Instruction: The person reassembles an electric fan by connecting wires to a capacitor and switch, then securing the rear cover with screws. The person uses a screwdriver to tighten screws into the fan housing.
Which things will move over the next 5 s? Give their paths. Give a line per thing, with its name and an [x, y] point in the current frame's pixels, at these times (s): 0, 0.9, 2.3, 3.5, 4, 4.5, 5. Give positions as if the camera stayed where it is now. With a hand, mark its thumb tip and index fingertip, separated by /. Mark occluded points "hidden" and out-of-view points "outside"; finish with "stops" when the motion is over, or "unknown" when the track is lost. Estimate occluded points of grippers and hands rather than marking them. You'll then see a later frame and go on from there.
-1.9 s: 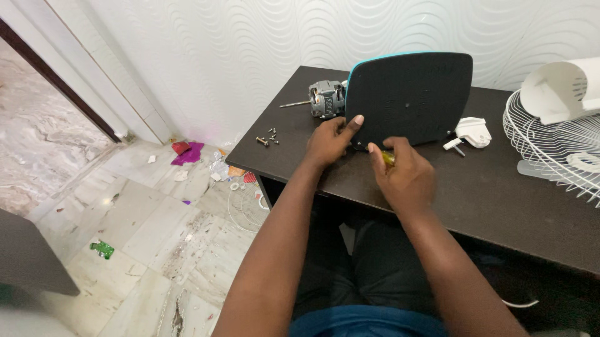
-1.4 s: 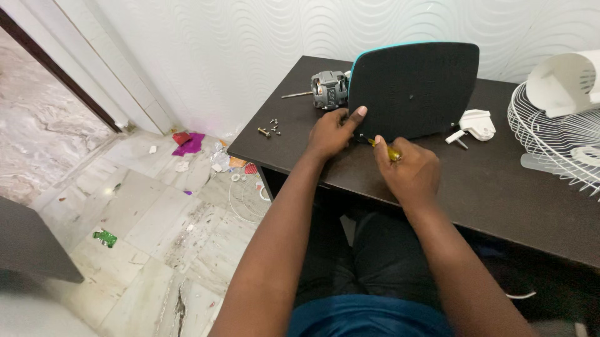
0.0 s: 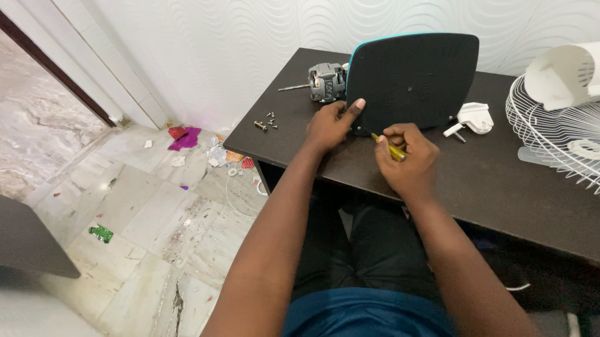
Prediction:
yellow-handled screwdriver: [386, 145] [379, 144] [378, 144] [375, 149] [382, 147] [374, 148] [388, 144]
right hand: [380, 135]/[385, 136] [370, 143]/[376, 136] [374, 145]/[380, 140] [367, 147]/[373, 144] [369, 140]/[387, 151] [368, 148]/[374, 142] [375, 135]/[390, 149]

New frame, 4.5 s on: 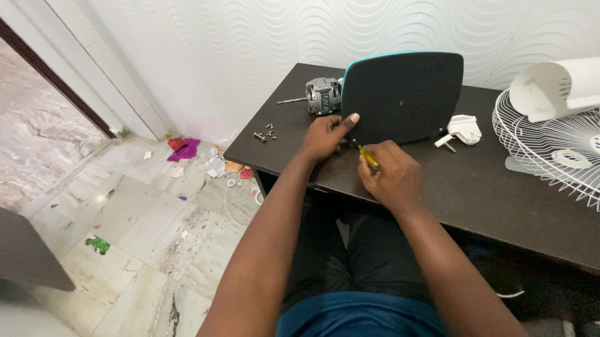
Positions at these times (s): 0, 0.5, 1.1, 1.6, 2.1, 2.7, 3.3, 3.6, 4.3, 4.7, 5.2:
black fan base with teal rim: [401, 99] [402, 99] [398, 98] [400, 103] [394, 103] [394, 103] [394, 103] [394, 103] [394, 103] [402, 102] [416, 96]
yellow-handled screwdriver: [367, 157] [381, 153] [367, 156] [392, 149] [391, 150] [391, 148] [391, 148] [400, 150] [377, 156] [374, 158] [387, 147]
small silver screw: [354, 141] [355, 140] [353, 141] [345, 142] [345, 142] [345, 142] [345, 142] [345, 142] [354, 147] [362, 150] [396, 147]
small silver screw: [267, 127] [267, 127] [267, 127] [267, 127] [267, 127] [276, 115] [285, 103] [341, 105] [369, 139] [365, 142] hidden
left hand: [357, 116]/[350, 134] [357, 116]/[349, 136] [357, 115]/[348, 135] [355, 120]/[344, 134] [305, 110]/[302, 109] [268, 125]/[266, 124] [285, 104]/[282, 101] [339, 110]/[341, 100] [365, 140]/[356, 127] [357, 106]/[343, 93] [374, 140]/[365, 126]
right hand: [361, 157]/[367, 152] [368, 145]/[382, 158] [360, 150]/[372, 155] [381, 139]/[390, 159] [380, 138]/[389, 159] [380, 138]/[389, 158] [381, 138]/[388, 156] [391, 141]/[389, 136] [373, 146]/[368, 138] [366, 145]/[368, 140] [380, 142]/[384, 135]

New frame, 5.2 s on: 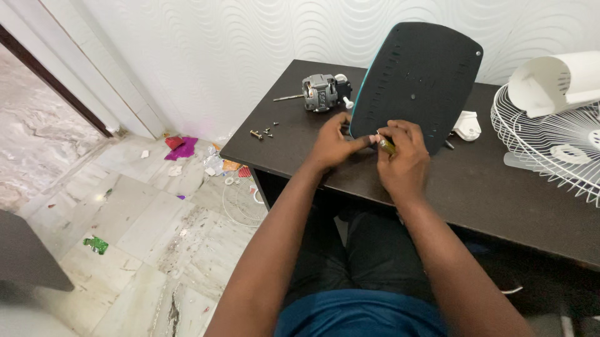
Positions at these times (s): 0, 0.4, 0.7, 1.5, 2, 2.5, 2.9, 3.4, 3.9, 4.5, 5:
black fan base with teal rim: [414, 92] [412, 91] [412, 91] [414, 91] [415, 91] [405, 87] [400, 85] stops
yellow-handled screwdriver: [385, 144] [380, 148] [378, 149] [378, 147] [377, 148] [408, 139] [396, 145] [380, 148] [376, 148] [378, 145] [385, 145]
small silver screw: [393, 145] [439, 141] stops
left hand: [372, 137]/[363, 123] [365, 121]/[364, 121] [363, 118]/[366, 126] [366, 122]/[368, 127] [367, 123]/[368, 129] [361, 120]/[359, 116] [358, 119]/[355, 116] stops
right hand: [379, 139]/[383, 132] [374, 145]/[375, 140] [369, 147]/[371, 142] [370, 147]/[373, 143] [370, 147]/[375, 145] [396, 129]/[395, 138] [382, 137]/[387, 138] [373, 149]/[379, 142] [369, 147]/[374, 142] [364, 145]/[374, 140] [371, 137]/[384, 136]

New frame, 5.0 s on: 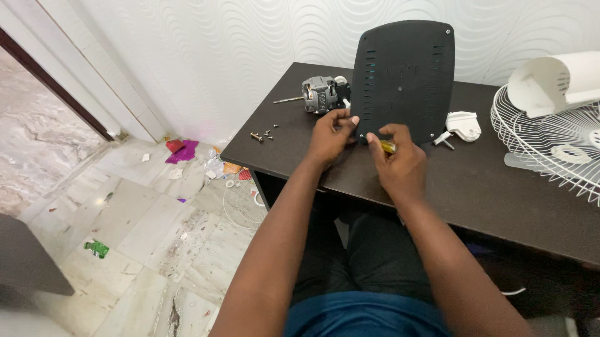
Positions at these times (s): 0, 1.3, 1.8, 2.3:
right hand: [370, 138]/[383, 138] [363, 143]/[374, 137] [366, 140]/[383, 146] [366, 144]/[384, 159]

